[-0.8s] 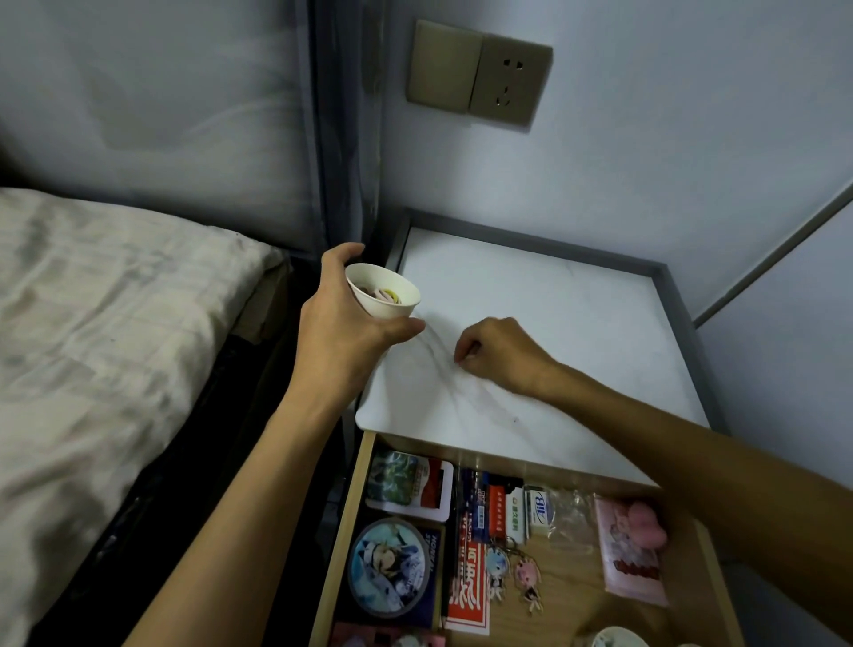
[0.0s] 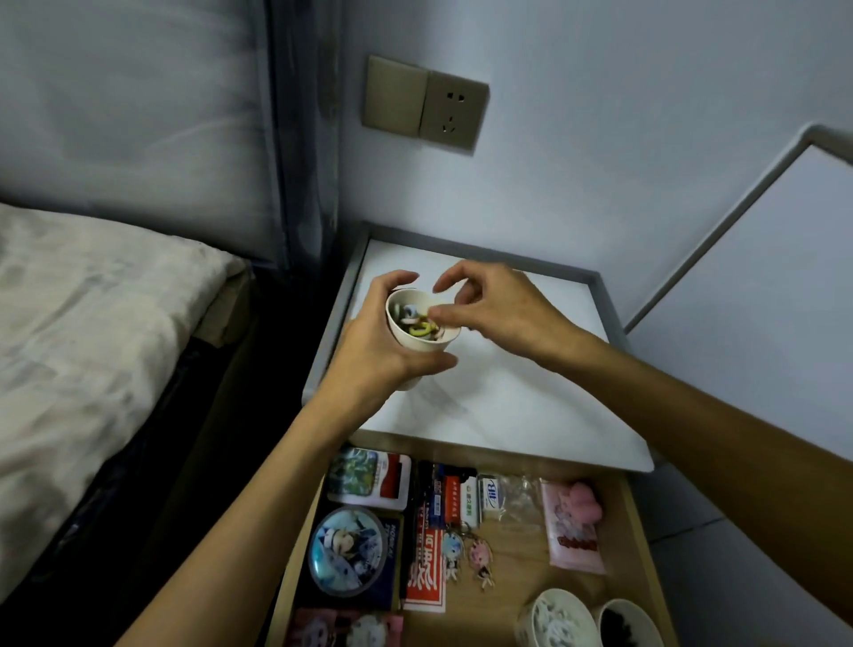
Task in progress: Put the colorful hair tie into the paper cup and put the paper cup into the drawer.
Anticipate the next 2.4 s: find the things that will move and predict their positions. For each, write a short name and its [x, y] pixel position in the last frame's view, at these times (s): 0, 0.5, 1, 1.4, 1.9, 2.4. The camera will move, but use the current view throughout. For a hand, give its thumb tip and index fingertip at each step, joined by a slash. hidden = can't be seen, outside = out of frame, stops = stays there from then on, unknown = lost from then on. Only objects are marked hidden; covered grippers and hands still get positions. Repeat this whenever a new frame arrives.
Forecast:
paper cup of colorful hair ties: [421, 324] [522, 468] [508, 634] stops
wooden drawer with gray front: [473, 554] [473, 554] [473, 554] [473, 554] [481, 563] [478, 518]
left hand: [457, 362]/[420, 275] [499, 430]/[489, 433] [483, 580]/[498, 571] [492, 592]/[502, 581] [471, 517]/[466, 508] [461, 493]/[454, 484]
right hand: [429, 309]/[432, 292] [519, 424]/[502, 412] [532, 474]/[520, 477] [525, 510]/[514, 503] outside [508, 645]/[505, 613]

